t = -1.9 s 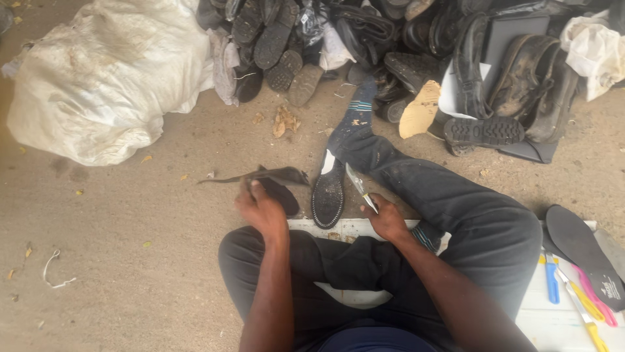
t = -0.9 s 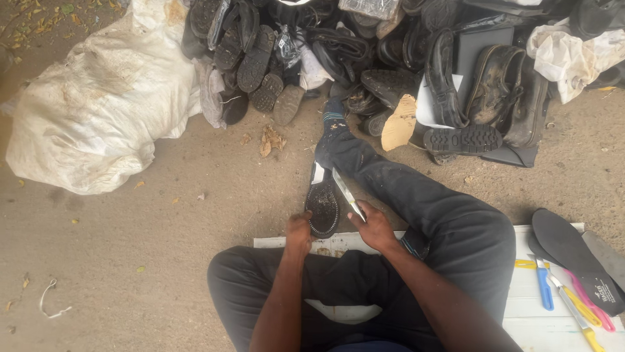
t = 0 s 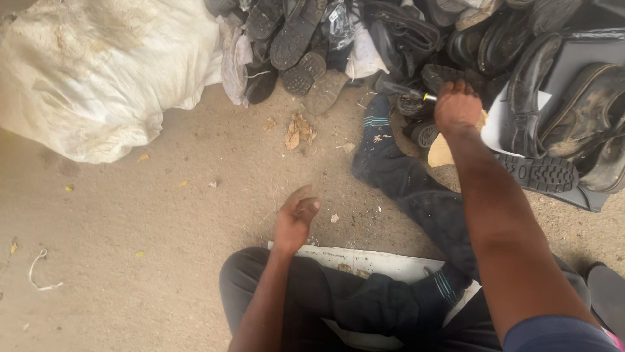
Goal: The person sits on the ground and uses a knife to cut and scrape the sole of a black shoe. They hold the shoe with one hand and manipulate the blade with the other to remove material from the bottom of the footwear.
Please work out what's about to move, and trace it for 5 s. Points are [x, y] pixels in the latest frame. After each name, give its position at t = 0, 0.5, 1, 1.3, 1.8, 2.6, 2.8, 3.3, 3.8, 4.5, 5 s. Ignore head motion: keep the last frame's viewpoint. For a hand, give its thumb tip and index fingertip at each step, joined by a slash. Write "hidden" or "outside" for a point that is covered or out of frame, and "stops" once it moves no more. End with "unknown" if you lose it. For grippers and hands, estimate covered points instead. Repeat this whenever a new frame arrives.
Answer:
yellow-handled knife: [422, 96] [400, 161] [396, 213] [382, 215] [367, 225] [343, 193] [344, 192] [350, 208] [345, 222] [357, 260] [361, 247]
black leather shoe with stitched sole: [449, 80] [347, 174] [327, 189] [320, 177] [319, 176] [336, 179] [337, 181] [339, 180] [340, 182] [361, 203] [368, 204]
left hand: [311, 203]/[304, 189] [308, 199]/[299, 189] [339, 211]/[334, 204] [328, 199]/[328, 194] [319, 192]/[318, 189] [334, 202]/[335, 198] [333, 203]/[335, 198] [330, 198]/[330, 192] [331, 201]/[331, 195] [356, 210]/[354, 205] [364, 207]/[362, 203]
right hand: [449, 92]/[454, 88] [370, 156]/[385, 156] [382, 233]/[392, 241] [390, 242]/[390, 247] [380, 252]/[382, 243] [355, 210]/[357, 201] [358, 218]/[359, 208] [358, 226]/[362, 214] [351, 233]/[347, 237] [354, 272]/[356, 270] [353, 261]/[348, 257]

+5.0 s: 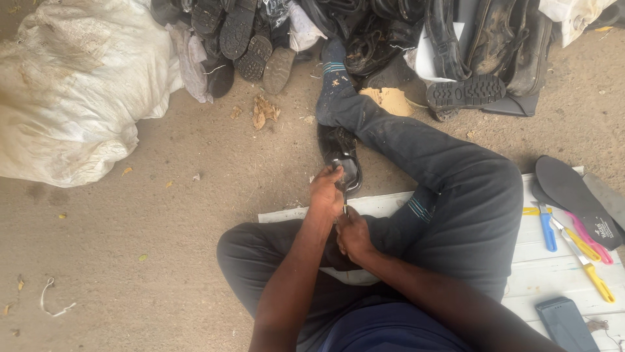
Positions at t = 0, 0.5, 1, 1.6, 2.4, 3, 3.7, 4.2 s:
yellow-handled knife: [345, 203] [345, 215] [362, 197] [348, 173] [351, 168] [350, 176] [345, 172] [343, 184]
black leather shoe with stitched sole: [339, 158] [338, 159] [310, 170] [294, 169] [312, 172] [313, 173] [314, 169] [312, 166]
left hand: [340, 168]/[338, 166] [329, 186]/[336, 184] [348, 183]/[347, 182] [333, 154]/[332, 151] [339, 160]/[326, 154] [332, 161]/[327, 156] [329, 150]/[324, 146] [324, 152]/[322, 151]
right hand: [340, 217]/[336, 216] [345, 225]/[342, 229] [365, 205]/[362, 211] [351, 183]/[352, 186] [357, 176]/[360, 177] [353, 187]/[352, 188] [349, 180]/[351, 182] [347, 192]/[351, 199]

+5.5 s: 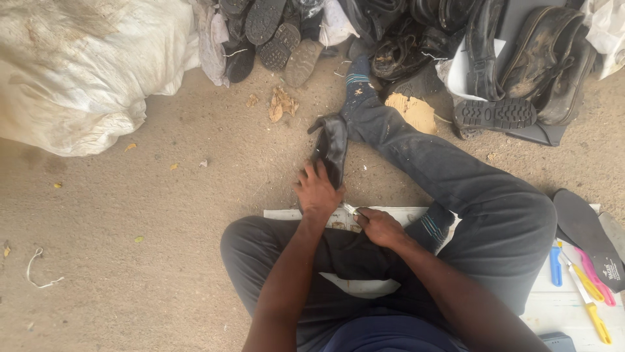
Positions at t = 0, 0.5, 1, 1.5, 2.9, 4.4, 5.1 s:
yellow-handled knife: [351, 209] [350, 185] [355, 212] [354, 189] [334, 211] [329, 175] [316, 165]
black leather shoe with stitched sole: [330, 158] [325, 163] [312, 162] [308, 171] [324, 169] stops
black leather upper with heel strip: hidden hidden hidden hidden [300, 165] [291, 181] [291, 179]
left hand: [342, 186]/[318, 160] [330, 162]/[324, 164] [329, 155]/[327, 159] [323, 155]/[325, 159] [287, 168]/[295, 169] [306, 159]/[301, 163] [302, 163]/[295, 167]
right hand: [356, 218]/[358, 220] [357, 193]/[358, 198] [361, 215]/[363, 220] [362, 200]/[367, 206] [331, 217]/[336, 218] [335, 180]/[333, 173] [326, 176]/[324, 169]

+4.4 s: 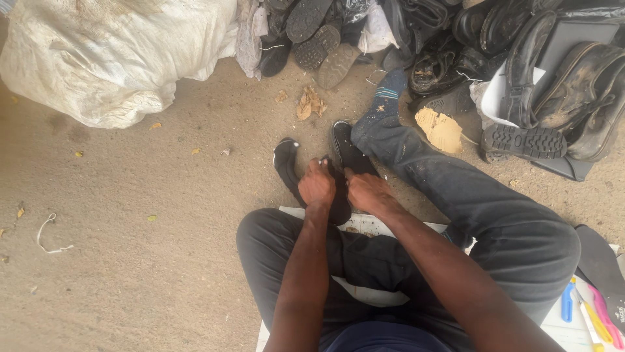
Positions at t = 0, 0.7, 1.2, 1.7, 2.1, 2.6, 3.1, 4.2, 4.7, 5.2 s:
yellow-handled knife: [347, 180] [336, 168] [344, 184] [389, 195] [365, 187] [370, 185] [362, 194] [372, 194] [360, 186] [355, 185]
black leather upper with heel strip: [308, 181] [308, 179] [313, 185] [295, 137] [318, 154] [319, 155] [320, 156] [320, 156] [301, 137] hidden
left hand: [326, 161]/[320, 164] [322, 164]/[314, 167] [323, 175]/[315, 179] [288, 134]/[283, 132] [337, 171]/[332, 161] [337, 169]/[330, 162] [347, 186]/[335, 163] [344, 170]/[336, 164] [286, 159]/[278, 154] outside
right hand: [353, 185]/[351, 178] [345, 180]/[343, 173] [361, 204]/[359, 201] [400, 209]/[400, 202] [373, 195]/[371, 188] [382, 198]/[382, 197] [372, 201]/[368, 197] [385, 202]/[379, 194] [376, 200]/[374, 189] [369, 199]/[366, 188]

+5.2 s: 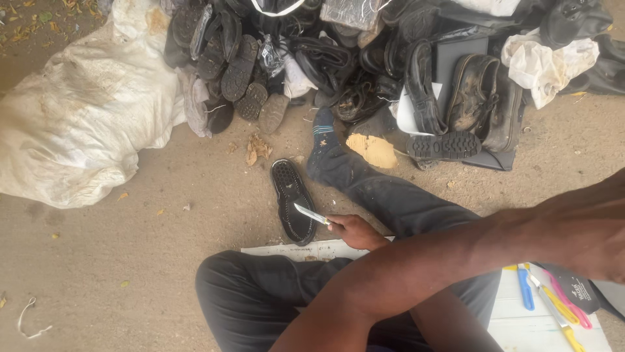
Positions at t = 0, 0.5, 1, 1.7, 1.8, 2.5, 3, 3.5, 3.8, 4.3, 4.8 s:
yellow-handled knife: [313, 215] [333, 186] [385, 141] [323, 156] [279, 193] [338, 223] [328, 226] [328, 216] [308, 206] [309, 214] [310, 216]
small black leather shoe: [423, 88] [423, 88] [423, 88] [325, 134] [291, 184] [286, 197] [289, 196] [284, 200] stops
left hand: outside [292, 219]/[286, 226] [68, 183]/[72, 177] [277, 206]/[286, 205] [279, 207]/[289, 207] [289, 211]/[278, 201] [294, 203]/[289, 197] [298, 205]/[296, 201] [297, 209]/[296, 206] stops
right hand: [329, 225]/[325, 215] [339, 204]/[341, 198] [377, 166]/[386, 168] [340, 180]/[343, 174] [303, 210]/[306, 203] [341, 241]/[346, 249] [336, 247]/[340, 254] [336, 231]/[337, 218] [316, 221]/[315, 206] [320, 230]/[319, 215] [312, 224]/[310, 221]

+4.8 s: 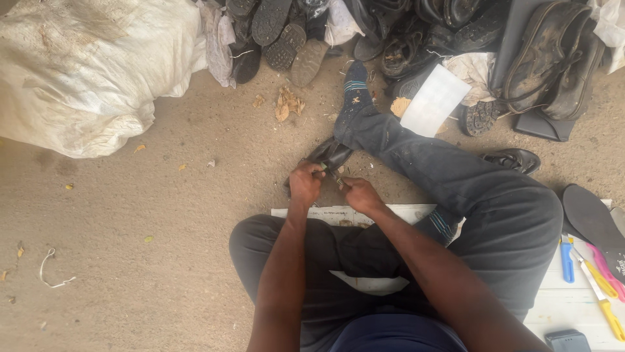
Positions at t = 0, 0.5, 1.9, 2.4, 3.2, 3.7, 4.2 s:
yellow-handled knife: [338, 179] [330, 181] [338, 196] [353, 214] [374, 216] [369, 217] [379, 228]
small black leather shoe: [322, 162] [324, 160] [333, 167] [343, 175] [362, 180] [362, 175] [351, 176]
left hand: [322, 171]/[321, 167] [321, 168]/[320, 165] [331, 187]/[328, 186] [344, 187]/[343, 187] [353, 180]/[352, 181] [365, 180]/[364, 181] [362, 207]/[369, 205]
right hand: [340, 188]/[337, 185] [332, 189]/[329, 187] [340, 203]/[336, 207] [354, 224]/[357, 223] [372, 230]/[370, 232] [368, 229]/[360, 229] [377, 236]/[374, 231]

